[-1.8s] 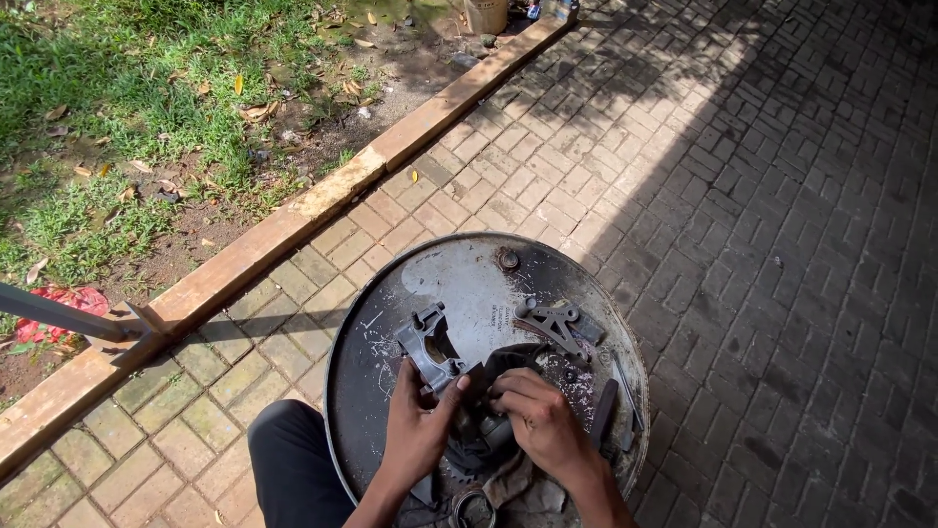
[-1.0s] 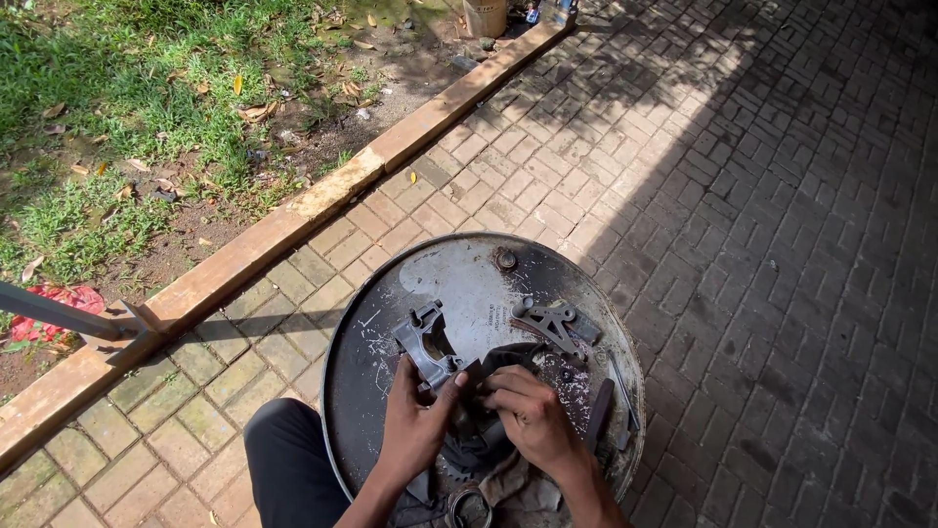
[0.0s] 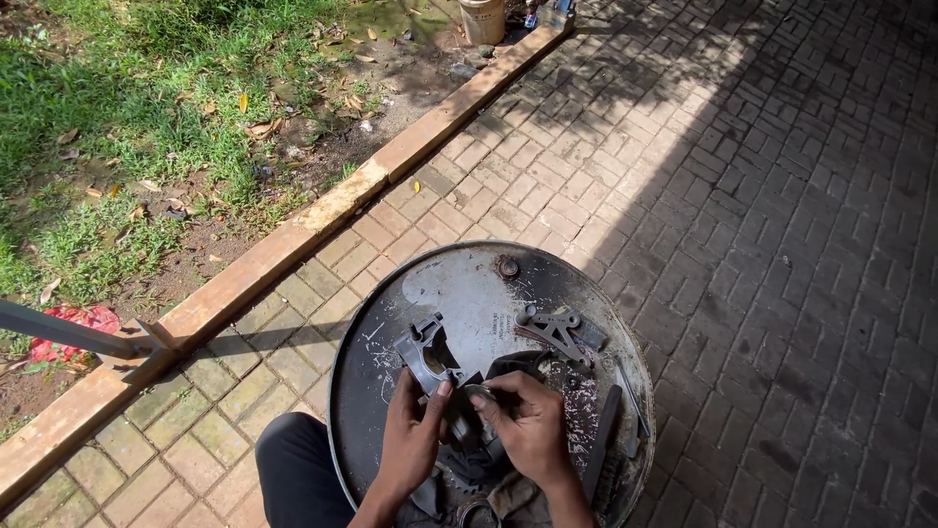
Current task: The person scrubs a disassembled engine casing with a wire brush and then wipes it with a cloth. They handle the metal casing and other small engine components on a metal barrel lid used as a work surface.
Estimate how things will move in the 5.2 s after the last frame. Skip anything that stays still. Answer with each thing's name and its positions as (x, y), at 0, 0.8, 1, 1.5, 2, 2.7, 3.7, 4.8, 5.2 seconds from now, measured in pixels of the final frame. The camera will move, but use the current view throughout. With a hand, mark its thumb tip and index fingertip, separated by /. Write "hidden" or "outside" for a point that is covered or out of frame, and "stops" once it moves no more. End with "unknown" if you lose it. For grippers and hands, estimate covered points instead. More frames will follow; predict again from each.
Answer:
small folded piece of sandpaper: (478, 392) (472, 394) (474, 391) (477, 391) (489, 381) (496, 369) (476, 387) (484, 376) (467, 394)
left hand: (448, 381)/(445, 383) (443, 384)/(443, 366) (446, 383)/(445, 376) (446, 383)/(445, 372) (443, 383)/(443, 370) (446, 383)/(445, 373) (446, 384)/(442, 362) (446, 383)/(443, 372) (447, 384)/(444, 375)
right hand: (475, 401)/(481, 391) (468, 399)/(479, 406) (470, 395)/(482, 403) (472, 395)/(487, 406) (482, 386)/(495, 396) (493, 375)/(499, 381) (473, 392)/(484, 402) (480, 379)/(492, 391) (465, 399)/(476, 406)

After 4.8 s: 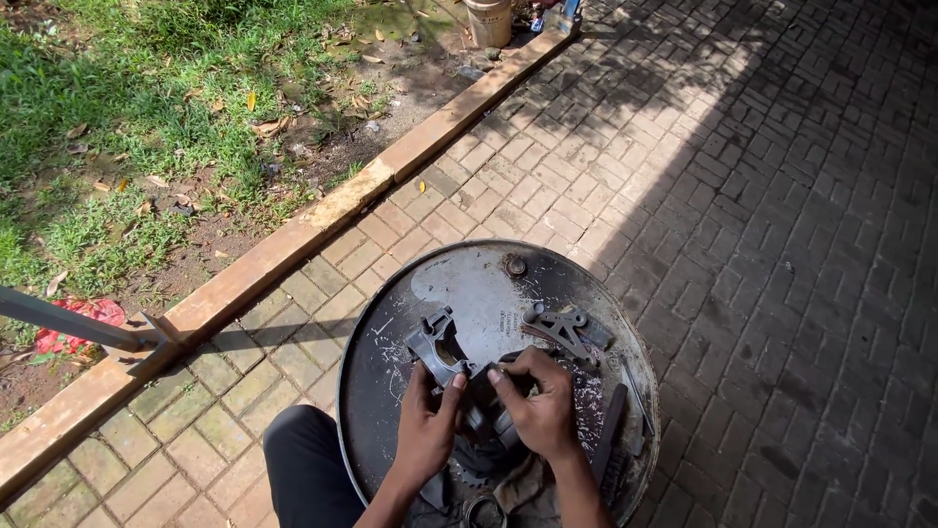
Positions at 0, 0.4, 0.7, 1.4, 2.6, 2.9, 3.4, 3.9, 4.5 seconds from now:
small folded piece of sandpaper: (497, 370) (480, 386) (495, 377) (495, 423) (486, 407) (488, 407) (491, 422) stops
right hand: (493, 372)/(504, 384) (478, 391)/(488, 398) (489, 380)/(496, 385) (486, 422)/(504, 437) (472, 410)/(487, 425) (474, 412)/(484, 423) (486, 427)/(488, 416) (483, 435)/(486, 434) (480, 428)/(481, 426)

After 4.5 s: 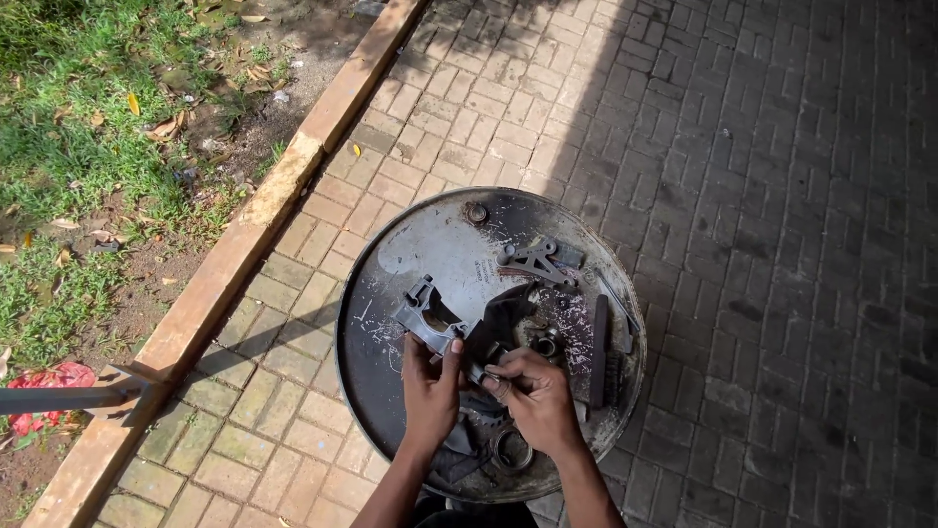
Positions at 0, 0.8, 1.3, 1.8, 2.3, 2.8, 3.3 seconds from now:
gray metal engine casing: (459, 345) (470, 348) (468, 349) (456, 347) (453, 346) (451, 369) (460, 385)
small folded piece of sandpaper: (492, 378) (507, 381) (505, 366) (489, 370) (477, 355) (497, 379) (513, 415)
left hand: (455, 341)/(443, 328) (465, 339)/(453, 340) (464, 341)/(453, 347) (456, 339)/(453, 346) (457, 337)/(452, 339) (458, 407)/(429, 372) (465, 452)/(450, 431)
right hand: (486, 382)/(487, 380) (502, 388)/(504, 382) (505, 370)/(507, 366) (484, 373)/(493, 379) (472, 360)/(480, 364) (493, 383)/(499, 352) (508, 427)/(505, 413)

